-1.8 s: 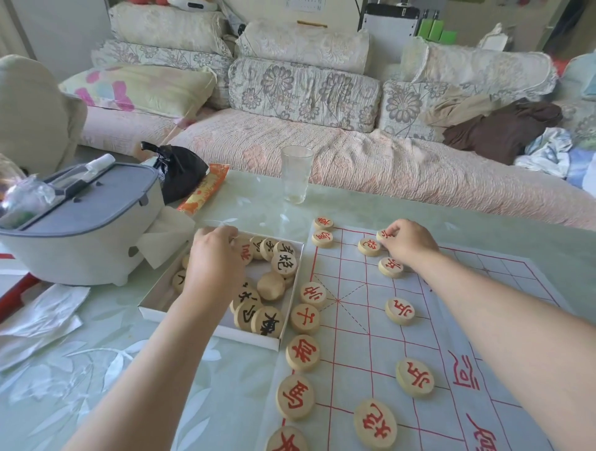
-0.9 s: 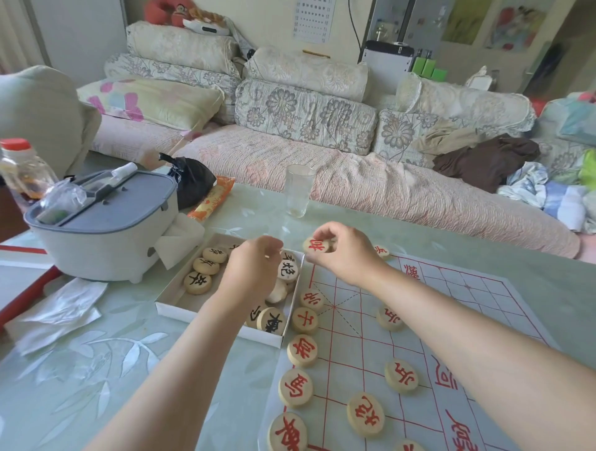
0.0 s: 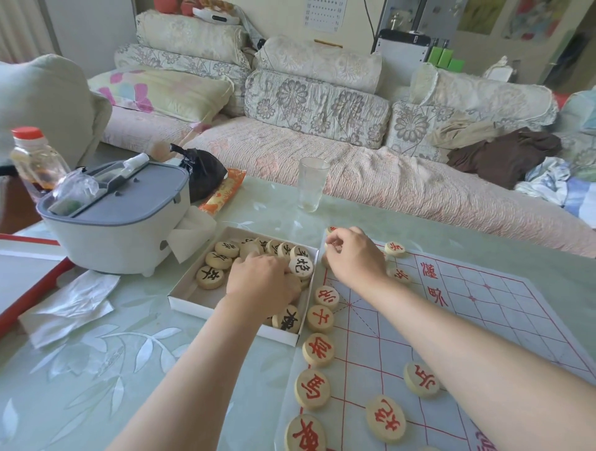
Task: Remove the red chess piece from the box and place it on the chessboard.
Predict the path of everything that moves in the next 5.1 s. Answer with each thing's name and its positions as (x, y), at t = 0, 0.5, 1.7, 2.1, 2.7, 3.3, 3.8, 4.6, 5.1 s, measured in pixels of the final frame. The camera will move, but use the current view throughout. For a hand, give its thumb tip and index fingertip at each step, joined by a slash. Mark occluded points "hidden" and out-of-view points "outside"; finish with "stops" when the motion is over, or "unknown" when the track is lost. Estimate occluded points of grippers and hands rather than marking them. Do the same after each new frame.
red advisor chess piece: (274, 273) (252, 256) (273, 261) (314, 276) (336, 271) (335, 269) (329, 274) stops
black advisor chess piece: hidden (287, 250) (323, 249) (366, 311) (362, 323) (362, 323) (362, 323) (291, 315) (248, 334)
left hand: (290, 276)/(287, 271) (255, 268)/(256, 254) (277, 269)/(289, 247) (330, 292)/(325, 263) (348, 280)/(336, 257) (332, 297)/(338, 295) (305, 275)/(318, 266) (236, 320)/(236, 298) (171, 325)/(185, 322)
right hand: (332, 243)/(327, 242) (286, 248)/(275, 239) (318, 263)/(314, 240) (357, 323)/(356, 296) (344, 292)/(340, 270) (327, 273)/(340, 268) (346, 276)/(342, 279) (280, 333)/(266, 311) (238, 342)/(227, 329)

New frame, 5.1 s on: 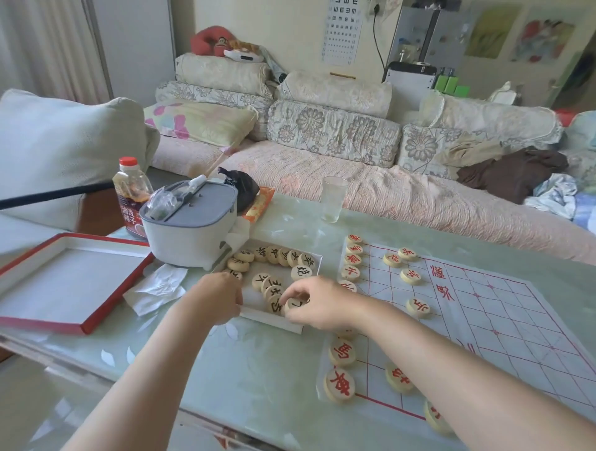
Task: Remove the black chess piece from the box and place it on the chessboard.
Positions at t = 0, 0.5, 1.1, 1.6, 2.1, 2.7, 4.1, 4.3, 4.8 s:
black advisor chess piece: (294, 306) (315, 292) (413, 303) (576, 358) outside hidden outside stops
black chariot chess piece: hidden (294, 313) (386, 300) (536, 373) (536, 376) (563, 377) (536, 284) stops
left hand: (234, 301)/(243, 301) (295, 297)/(293, 292) (386, 290)/(396, 283) (543, 360)/(552, 358) (540, 363)/(555, 358) (571, 376)/(566, 373) (524, 310)/(504, 283) (516, 296)/(501, 277) (404, 269)/(400, 266)
right hand: (288, 311)/(278, 303) (307, 303)/(298, 277) (404, 310)/(400, 289) (570, 359)/(566, 343) outside (578, 375)/(569, 363) (535, 282)/(537, 282) (528, 275)/(521, 272) (421, 271)/(415, 267)

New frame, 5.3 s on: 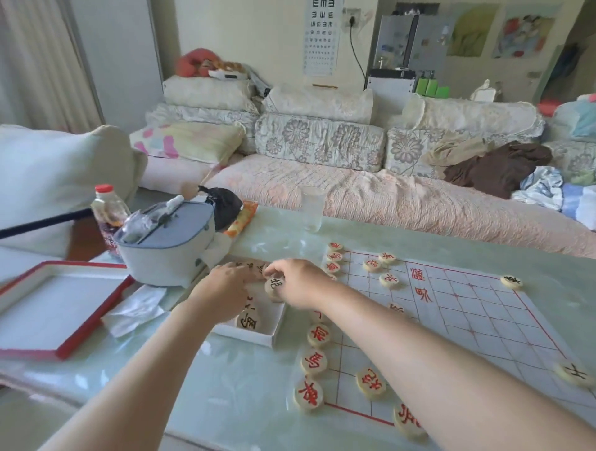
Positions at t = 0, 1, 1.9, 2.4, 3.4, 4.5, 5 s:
black cannon chess piece: (276, 284) (292, 284) (483, 310) (475, 275) hidden (472, 282) (472, 282)
black horse chess piece: (248, 321) hidden (434, 318) (443, 303) (489, 287) hidden (517, 291)
left hand: (242, 289)/(260, 278) (257, 293)/(261, 285) (432, 310)/(444, 306) (440, 296)/(447, 291) (492, 292)/(486, 287) (484, 289)/(488, 276) (421, 273)/(422, 267)
right hand: (274, 286)/(265, 271) (280, 291)/(284, 270) (479, 311)/(484, 303) (472, 274)/(477, 271) (493, 298)/(493, 280) (520, 284)/(514, 283) (440, 273)/(441, 276)

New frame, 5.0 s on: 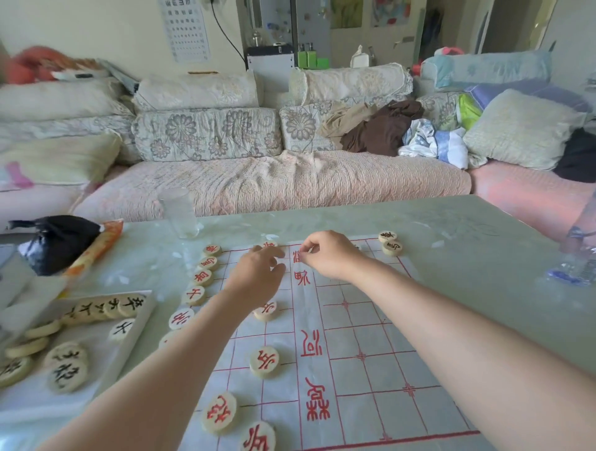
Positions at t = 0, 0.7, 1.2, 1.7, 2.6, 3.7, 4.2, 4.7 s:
black advisor chess piece: (123, 329) (123, 329) (115, 334) (110, 328) (363, 294) hidden (412, 276) (412, 276)
black soldier chess piece: hidden hidden (67, 357) (152, 340) (309, 310) (334, 293) (335, 297) (361, 341)
left hand: (280, 261)/(284, 253) (50, 339)/(83, 321) (44, 346)/(78, 329) (36, 344)/(44, 340) (293, 304)/(310, 296) (324, 289)/(326, 282) (327, 299)/(326, 295) (344, 368)/(343, 335)
right hand: (299, 255)/(300, 258) (111, 322)/(104, 318) (89, 342)/(100, 319) (88, 349)/(90, 318) (351, 303)/(354, 293) (382, 276)/(373, 265) (329, 313)/(330, 289) (351, 355)/(357, 337)

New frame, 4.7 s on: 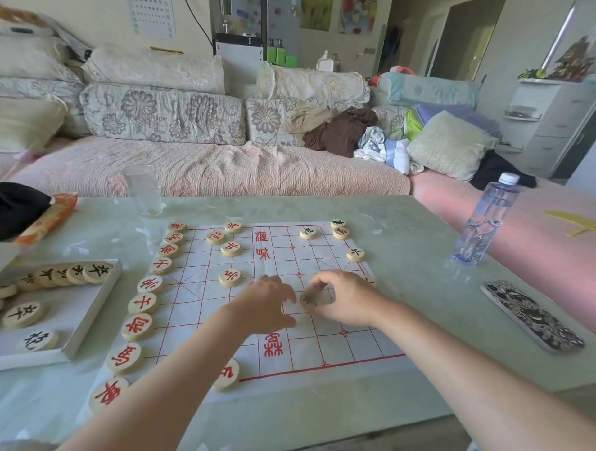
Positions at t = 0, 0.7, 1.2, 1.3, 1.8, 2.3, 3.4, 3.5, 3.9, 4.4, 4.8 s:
black cannon chess piece: (39, 340) (39, 340) (39, 340) (39, 340) (38, 333) (90, 292) (353, 324) (351, 327) (346, 335) hidden hidden
black soldier chess piece: (23, 314) (23, 314) (23, 314) (23, 314) (11, 314) (65, 277) (293, 317) (297, 321) (307, 327) (300, 329) (307, 325)
left hand: (298, 318)/(298, 295) (215, 305)/(217, 297) (8, 314)/(28, 303) outside/(3, 307) (22, 316)/(31, 285) (68, 281)/(64, 263) (301, 326)/(298, 303) (304, 329)/(302, 306) (313, 341)/(311, 313) (311, 347)/(312, 327) (295, 321)/(295, 310)
right hand: (304, 306)/(310, 294) (238, 303)/(234, 293) (68, 310)/(58, 304) (59, 316)/(32, 312) (30, 341)/(4, 329) (74, 305)/(77, 278) (344, 331)/(344, 317) (342, 336)/(341, 317) (324, 313)/(320, 296) (304, 337)/(298, 315) (308, 324)/(300, 305)

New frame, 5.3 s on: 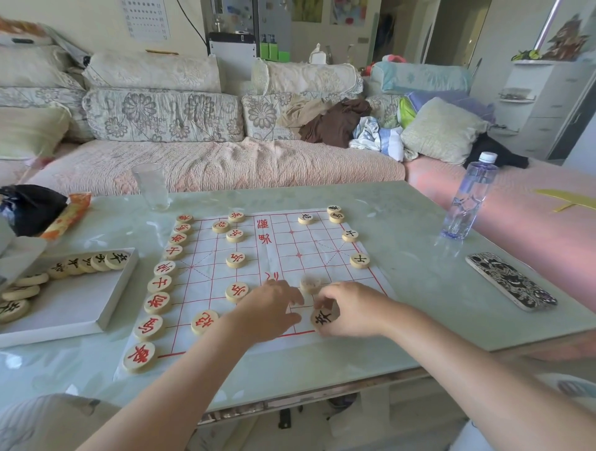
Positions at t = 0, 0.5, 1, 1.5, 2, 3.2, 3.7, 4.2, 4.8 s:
black soldier chess piece: (116, 259) (116, 259) (116, 259) (116, 258) (105, 278) (110, 258) (264, 231) (300, 252) hidden
black soldier chess piece: hidden hidden hidden hidden (53, 293) (69, 271) (210, 235) (254, 254) (238, 244)
left hand: (300, 314)/(303, 300) (243, 296)/(244, 284) (71, 285)/(73, 272) (31, 306)/(35, 285) (43, 297)/(53, 278) (74, 276)/(69, 262) (216, 242)/(210, 224) (261, 261)/(258, 241) (247, 260)/(237, 231)
right hand: (318, 330)/(316, 309) (264, 292)/(261, 282) (110, 282)/(107, 272) (114, 267)/(111, 251) (93, 289)/(90, 264) (87, 272)/(96, 250) (254, 243)/(255, 225) (290, 256)/(298, 251) (230, 249)/(235, 243)

